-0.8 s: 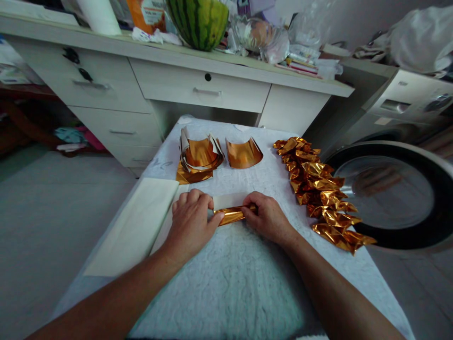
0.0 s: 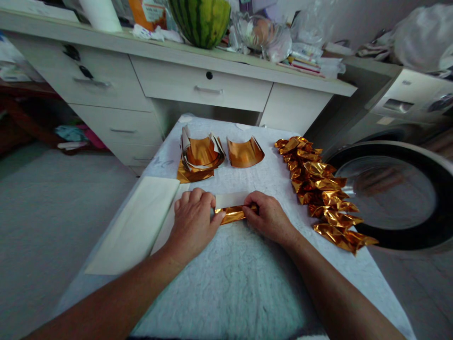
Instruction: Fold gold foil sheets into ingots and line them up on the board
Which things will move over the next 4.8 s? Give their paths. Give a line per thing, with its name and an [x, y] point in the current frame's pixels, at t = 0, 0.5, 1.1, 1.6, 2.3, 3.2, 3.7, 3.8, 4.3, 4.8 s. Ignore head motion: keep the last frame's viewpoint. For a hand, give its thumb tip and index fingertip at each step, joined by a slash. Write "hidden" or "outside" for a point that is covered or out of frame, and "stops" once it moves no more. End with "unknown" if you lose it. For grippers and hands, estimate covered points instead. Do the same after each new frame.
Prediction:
left hand: [219, 211]/[213, 209] [219, 210]/[212, 208] [219, 210]/[212, 208] [219, 210]/[212, 208] [218, 210]/[211, 203] [224, 226]/[230, 221] [235, 241]/[235, 218] [236, 241]/[234, 219] [224, 252]/[222, 226] [223, 251]/[222, 226]
right hand: [247, 209]/[246, 211] [246, 209]/[245, 211] [246, 207]/[244, 210] [246, 208]/[245, 210] [245, 208]/[245, 210] [250, 206]/[249, 199] [248, 209]/[239, 215] [245, 209]/[239, 214] [231, 217]/[239, 213] [231, 216]/[239, 206]

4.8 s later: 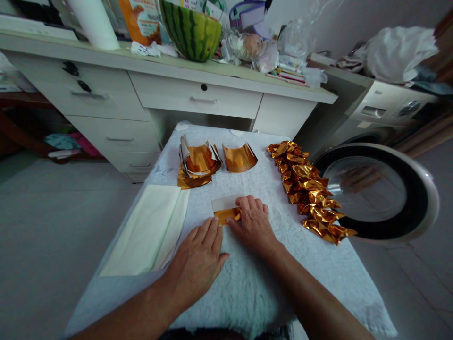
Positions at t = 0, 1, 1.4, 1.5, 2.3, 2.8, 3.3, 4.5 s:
gold foil sheet with white backing: [229, 212] [232, 210] [232, 210] [233, 209] [242, 201] [245, 206] [248, 218] [234, 208]
left hand: [223, 250]/[221, 227] [221, 249]/[221, 229] [219, 244]/[224, 228] [217, 239]/[221, 225] [229, 206]/[231, 207] [231, 213]/[234, 218] [234, 222]/[239, 230] [220, 205]/[225, 204]
right hand: [229, 217]/[236, 208] [248, 206]/[248, 204] [248, 210]/[249, 209] [248, 211]/[251, 211] [251, 208]/[250, 201] [249, 211]/[251, 210] [248, 211]/[251, 210] [248, 216]/[249, 214]

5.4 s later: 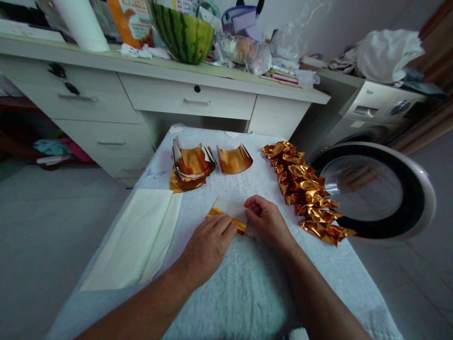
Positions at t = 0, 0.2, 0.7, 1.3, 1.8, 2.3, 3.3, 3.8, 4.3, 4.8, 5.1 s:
left hand: [228, 230]/[234, 232] [226, 231]/[233, 233] [219, 226]/[228, 231] [224, 228]/[226, 231] [225, 223]/[228, 228] [224, 223]/[226, 229] [223, 223]/[224, 229] [222, 223]/[231, 223] stops
right hand: [248, 213]/[245, 210] [251, 212]/[246, 209] [242, 226]/[235, 224] [237, 229]/[237, 228] [236, 224]/[238, 227] [235, 222]/[238, 226] [237, 221]/[239, 225] [238, 222]/[239, 222] [236, 220]/[239, 216] [230, 222]/[239, 216] [235, 223]/[239, 216]

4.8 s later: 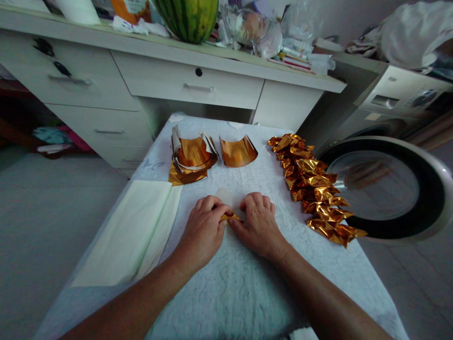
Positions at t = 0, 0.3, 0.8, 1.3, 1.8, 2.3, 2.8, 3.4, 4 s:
left hand: [222, 219]/[234, 215] [221, 219]/[233, 215] [222, 219]/[234, 215] [220, 220]/[234, 216] [219, 220]/[234, 215] [222, 219]/[235, 216] [217, 208]/[218, 189] [220, 202]/[219, 186] [222, 205]/[214, 185]
right hand: [231, 217]/[241, 212] [237, 218]/[241, 211] [247, 220]/[242, 211] [235, 216]/[241, 210] [240, 219]/[242, 211] [242, 215]/[243, 211] [237, 220]/[241, 203] [242, 213]/[251, 186] [248, 202]/[253, 206]

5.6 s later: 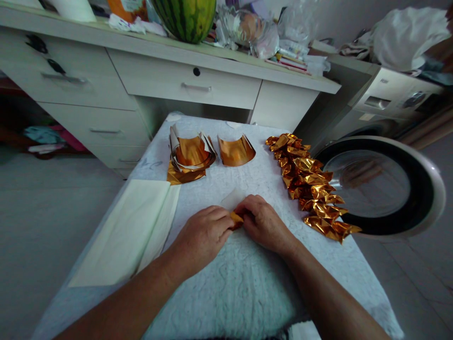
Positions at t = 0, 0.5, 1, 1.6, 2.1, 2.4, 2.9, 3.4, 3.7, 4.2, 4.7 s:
left hand: [230, 229]/[234, 232] [227, 227]/[228, 230] [225, 225]/[227, 230] [225, 221]/[223, 229] [220, 221]/[221, 229] [220, 219]/[220, 228] [215, 221]/[221, 222] [216, 221]/[228, 217] [223, 219]/[228, 218] [220, 220]/[233, 215] [218, 220]/[233, 215]
right hand: [248, 218]/[238, 219] [239, 224]/[237, 227] [236, 226]/[235, 228] [233, 221]/[232, 226] [234, 217]/[235, 221] [235, 215]/[236, 221] [235, 216]/[237, 221] [236, 215]/[236, 218] [236, 215]/[235, 218] [237, 216]/[235, 216] [234, 219]/[233, 206]

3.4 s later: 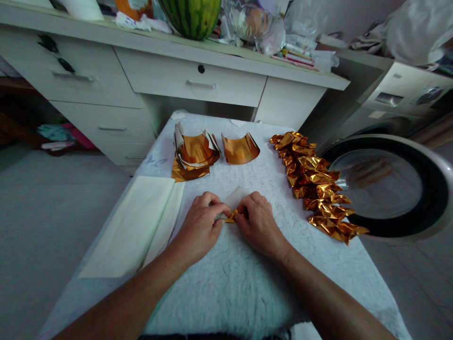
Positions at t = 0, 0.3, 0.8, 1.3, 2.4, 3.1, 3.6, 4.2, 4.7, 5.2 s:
left hand: [220, 219]/[232, 215] [226, 217]/[232, 216] [224, 218]/[236, 214] [222, 218]/[236, 213] [220, 218]/[235, 212] [224, 218]/[234, 213] [222, 217]/[235, 212] [222, 219]/[235, 213] [230, 219]/[235, 213] [229, 216]/[229, 204]
right hand: [240, 213]/[239, 216] [239, 213]/[239, 216] [240, 214]/[238, 214] [238, 217]/[237, 204] [252, 220]/[239, 198] [235, 217]/[239, 198] [236, 217]/[240, 195] [249, 219]/[239, 192] [256, 199]/[254, 196] [249, 201]/[249, 195]

